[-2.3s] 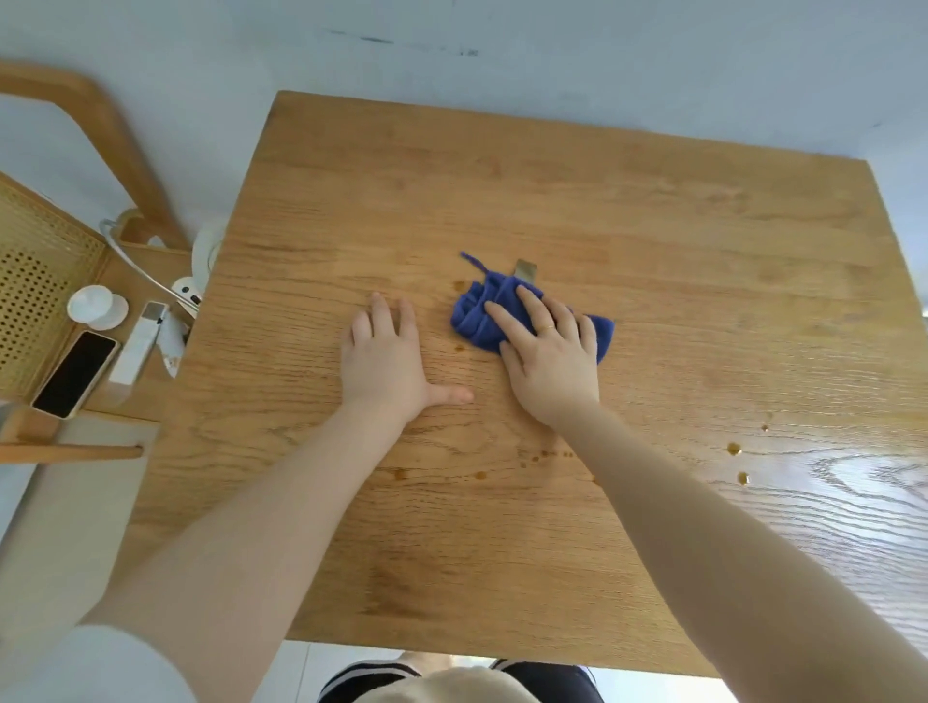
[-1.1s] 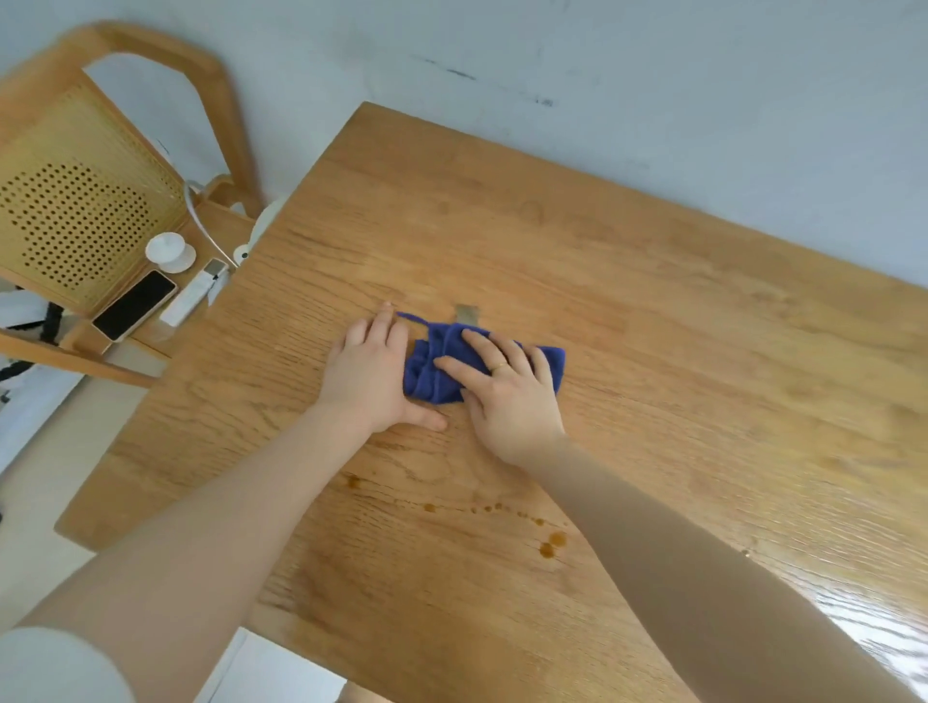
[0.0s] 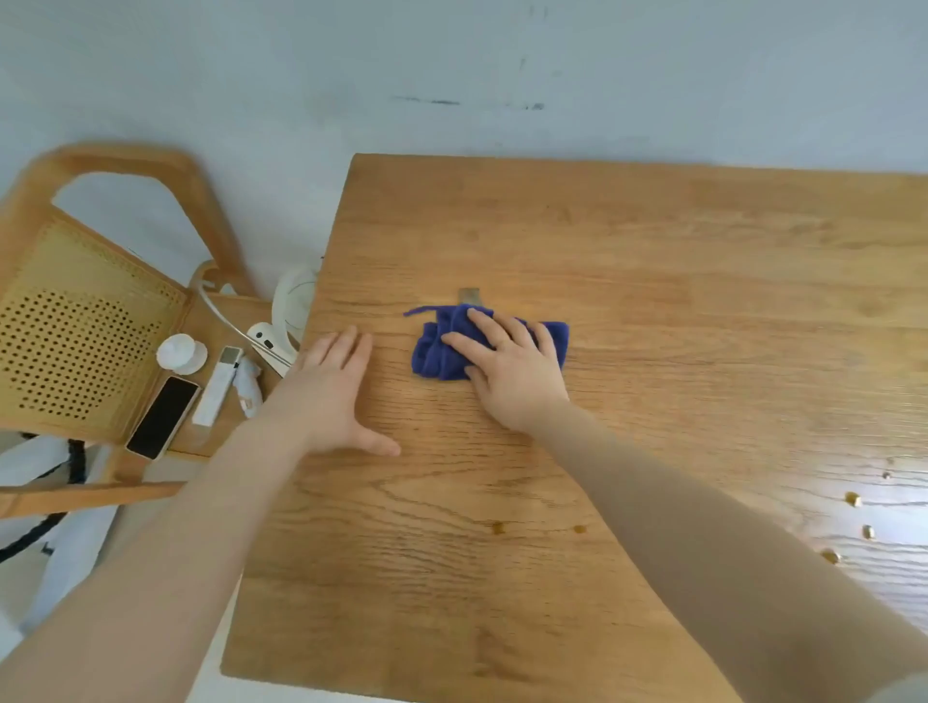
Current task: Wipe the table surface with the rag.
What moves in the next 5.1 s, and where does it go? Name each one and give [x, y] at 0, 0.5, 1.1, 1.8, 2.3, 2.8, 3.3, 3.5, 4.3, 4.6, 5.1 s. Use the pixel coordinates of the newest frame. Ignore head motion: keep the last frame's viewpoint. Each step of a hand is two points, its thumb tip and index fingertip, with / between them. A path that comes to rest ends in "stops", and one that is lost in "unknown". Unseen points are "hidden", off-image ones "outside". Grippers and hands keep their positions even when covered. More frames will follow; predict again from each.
blue rag: [486, 344] [447, 363] [440, 325] [412, 307] [348, 290] [337, 328] [344, 400] [364, 435] [383, 419] [394, 464] [448, 440]
left hand: [404, 451]/[368, 324] [400, 457]/[364, 325] [400, 454]/[359, 321] [392, 439]/[327, 342] [252, 404]/[256, 378] [253, 412]/[255, 371] [252, 467]/[260, 415] [304, 560]/[289, 432] [307, 558]/[288, 426] [302, 564]/[280, 430] [311, 547]/[335, 448]
right hand: [471, 359]/[450, 325] [435, 381]/[414, 356] [422, 349]/[409, 320] [391, 327]/[379, 296] [317, 311]/[311, 285] [306, 348]/[303, 324] [313, 422]/[312, 391] [331, 458]/[341, 422] [346, 434]/[355, 401] [358, 487]/[369, 451] [415, 466]/[415, 435]

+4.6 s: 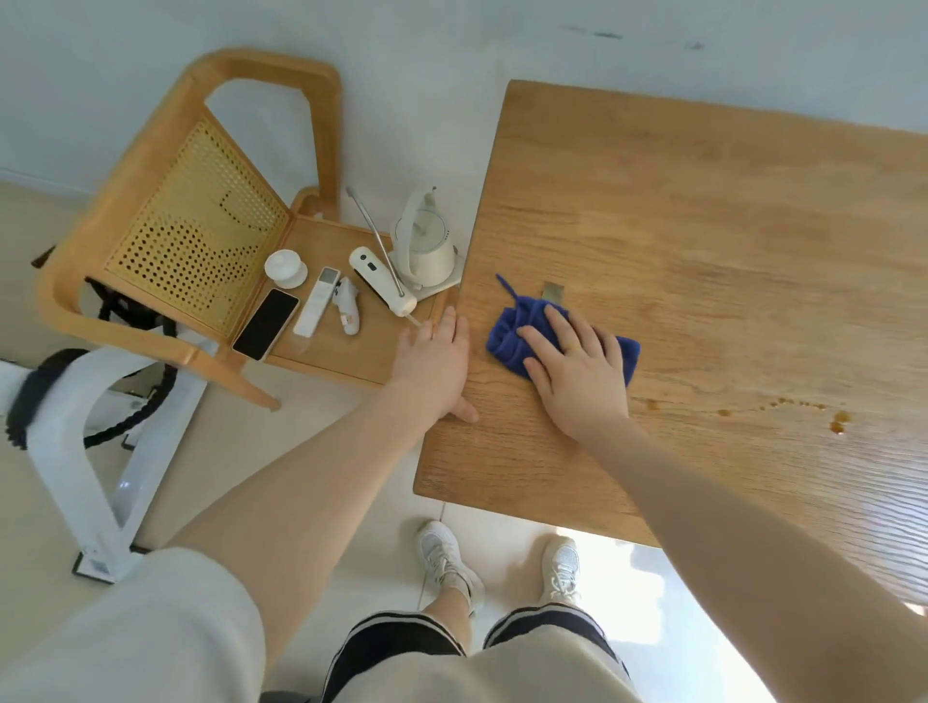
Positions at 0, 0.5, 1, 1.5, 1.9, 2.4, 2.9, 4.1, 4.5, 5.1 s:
blue rag: [558, 344] [606, 329] [643, 330] [638, 295] [661, 308] [665, 311] [692, 364] [759, 325] [779, 377] [810, 370]
left hand: [477, 416]/[460, 304] [488, 401]/[515, 321] [610, 431]/[557, 326] [605, 431]/[557, 324] [608, 431]/[558, 324] [609, 428]/[559, 323] [635, 419]/[596, 323] [716, 446]/[656, 339] [722, 446]/[681, 343] [748, 440]/[736, 333]
right hand: [530, 357]/[528, 335] [579, 346]/[570, 326] [618, 349]/[603, 324] [614, 312]/[602, 286] [634, 321]/[626, 293] [639, 321]/[641, 284] [672, 380]/[658, 348] [735, 341]/[720, 308] [759, 395]/[729, 362] [785, 390]/[761, 355]

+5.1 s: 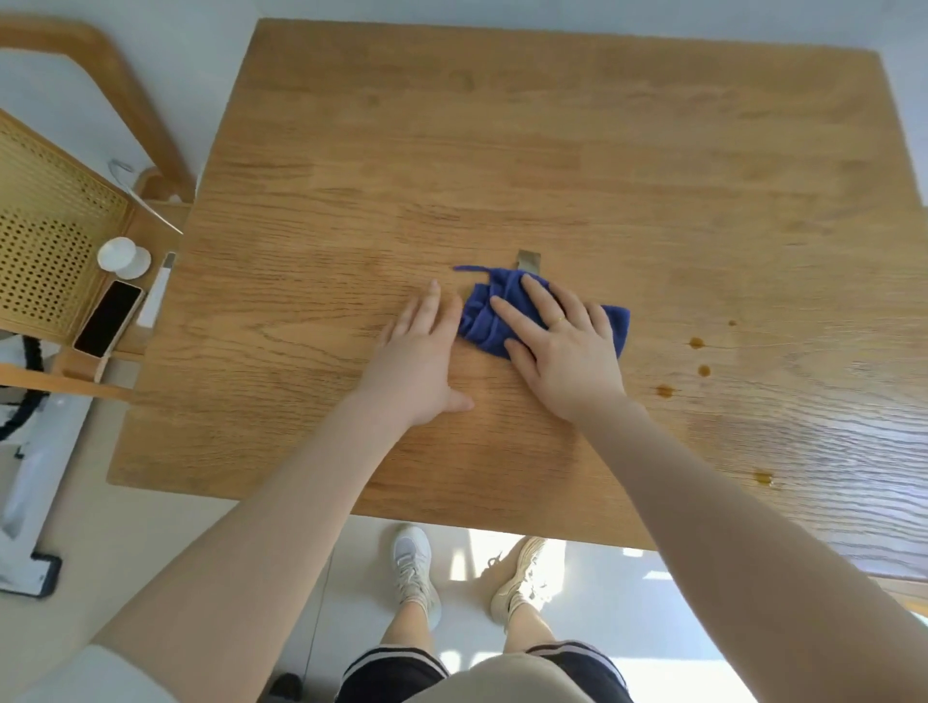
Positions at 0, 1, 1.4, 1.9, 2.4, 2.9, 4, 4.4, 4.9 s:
blue rag: [541, 315] [609, 356] [616, 304] [629, 302] [685, 271] [714, 277] [818, 295] [904, 361] [908, 486]
left hand: [472, 396]/[453, 282] [522, 406]/[462, 297] [524, 402]/[508, 303] [559, 405]/[518, 301] [561, 400]/[518, 295] [629, 367]/[584, 287] [711, 441]/[688, 321] [720, 435]/[718, 346] [770, 530]/[737, 414]
right hand: [510, 338]/[501, 303] [581, 380]/[563, 344] [582, 322]/[575, 286] [589, 315]/[587, 277] [646, 285]/[643, 247] [678, 297]/[665, 261] [787, 320]/[766, 286] [869, 382]/[840, 340] [889, 517]/[849, 465]

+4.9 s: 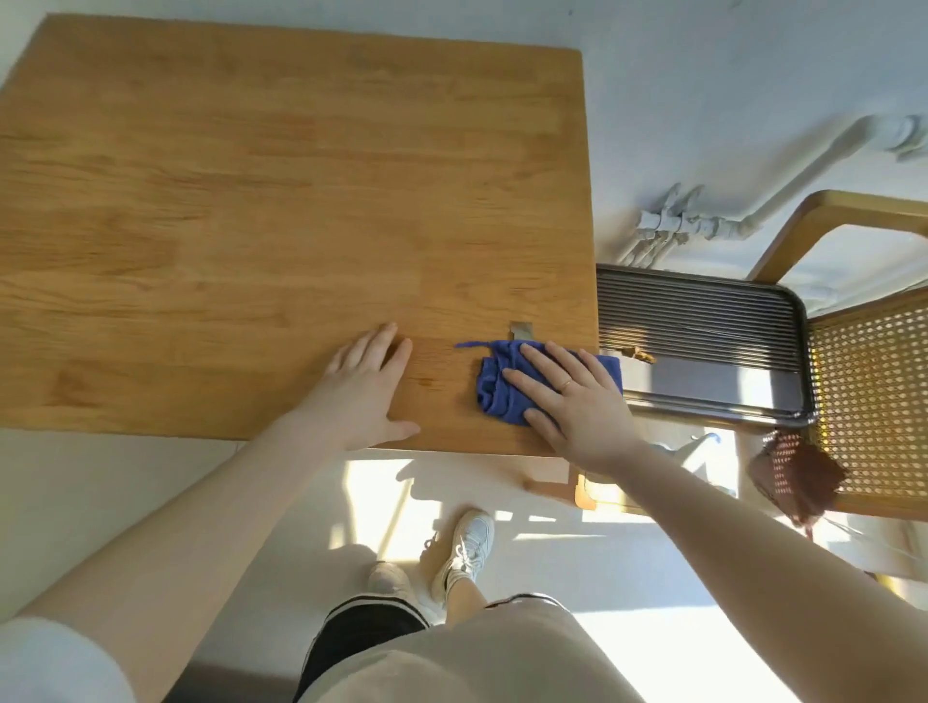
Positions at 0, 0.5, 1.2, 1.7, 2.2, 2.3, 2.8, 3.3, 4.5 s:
blue rag: [545, 381] [489, 409] [422, 318] [398, 327] [344, 370] [347, 339] [291, 318] [237, 348] [126, 353]
left hand: [425, 420]/[408, 329] [381, 441]/[356, 335] [343, 423]/[315, 332] [341, 422]/[313, 330] [250, 440]/[229, 357] [227, 425]/[199, 351] [204, 438]/[186, 353] [204, 435]/[167, 339] [26, 425]/[2, 346]
right hand: [525, 406]/[512, 371] [462, 429]/[457, 393] [391, 332]/[393, 297] [366, 346]/[369, 315] [314, 392]/[314, 363] [313, 354]/[316, 320] [259, 338]/[252, 308] [206, 374]/[194, 349] [84, 375]/[98, 342]

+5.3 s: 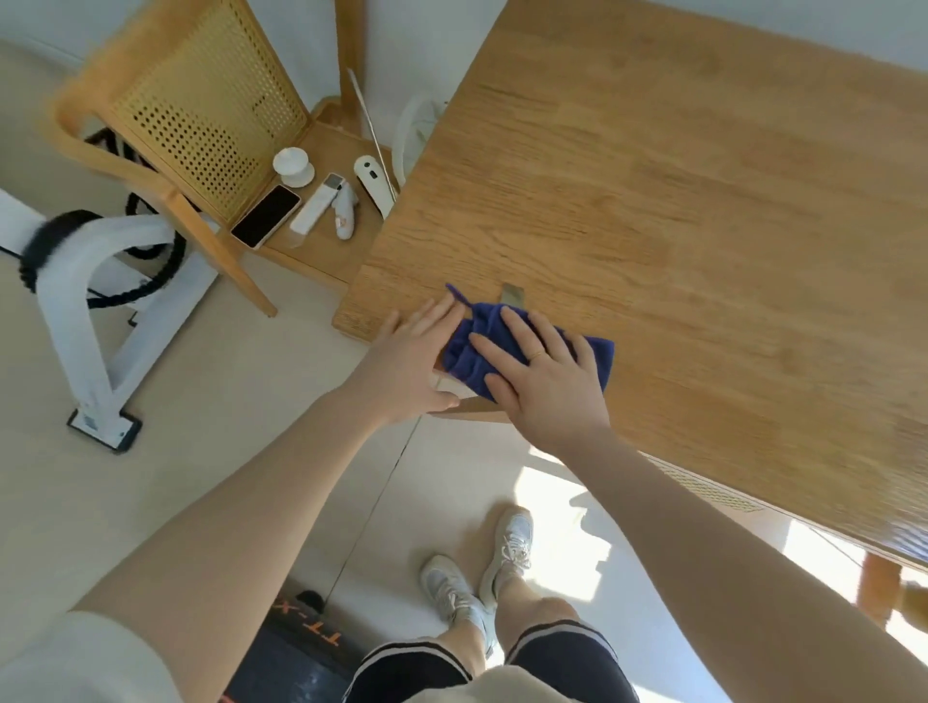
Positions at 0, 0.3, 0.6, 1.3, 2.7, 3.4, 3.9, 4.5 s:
blue rag: [523, 352] [529, 308] [503, 304] [448, 268] [470, 328] [406, 326] [496, 226] [519, 52]
left hand: [465, 387]/[460, 291] [438, 351]/[376, 263] [417, 359]/[372, 267] [358, 320]/[351, 243] [371, 306]/[400, 248] [358, 280]/[393, 234] [389, 158]/[417, 135] [395, 56]/[410, 25]
right hand: [492, 373]/[481, 342] [491, 325]/[484, 298] [471, 321]/[455, 297] [410, 275]/[410, 245] [437, 319]/[467, 294] [347, 330]/[377, 303] [492, 212]/[493, 191] [517, 27]/[523, 23]

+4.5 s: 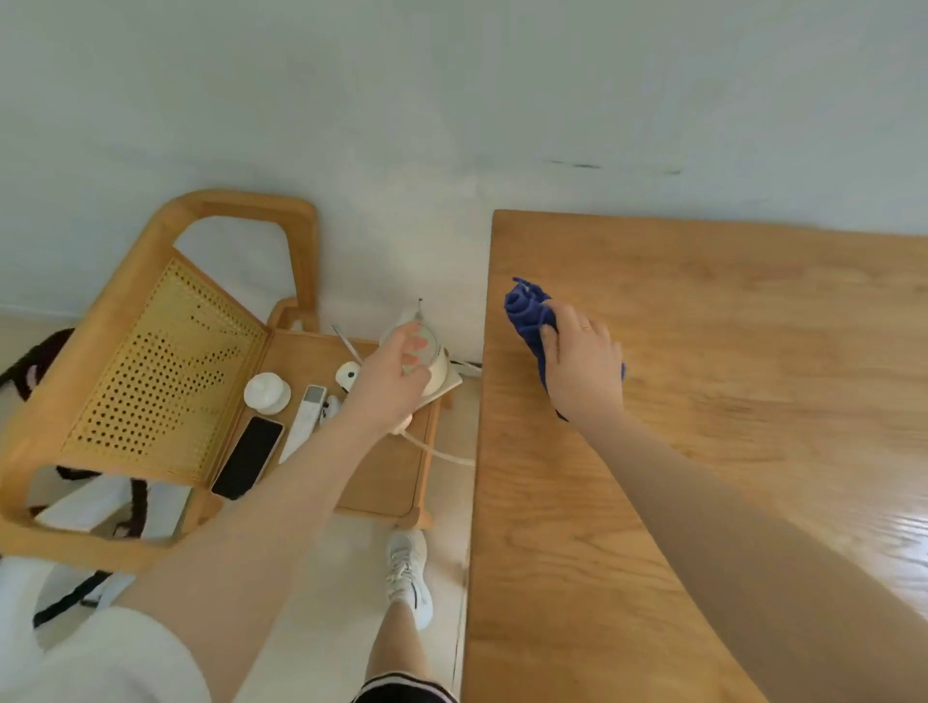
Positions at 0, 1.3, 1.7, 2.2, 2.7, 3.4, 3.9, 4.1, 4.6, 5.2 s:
blue rag: [554, 338] [508, 287] [504, 293] [505, 336] [487, 378] [481, 556] [495, 635] [508, 561] [627, 679] outside
left hand: [421, 363]/[422, 320] [466, 226]/[515, 205] [455, 228]/[514, 209] [463, 245]/[507, 217] [447, 316]/[496, 290] [448, 399]/[503, 374] [466, 494]/[533, 483] [475, 496]/[533, 482] [520, 578]/[563, 511] [524, 694]/[647, 618]
right hand: [551, 322]/[546, 304] [466, 299]/[484, 317] [465, 302]/[481, 320] [467, 354]/[475, 356] [451, 402]/[474, 419] [446, 590]/[460, 592] [474, 640]/[496, 593] [474, 543]/[501, 509] [623, 678]/[690, 701] [713, 698]/outside

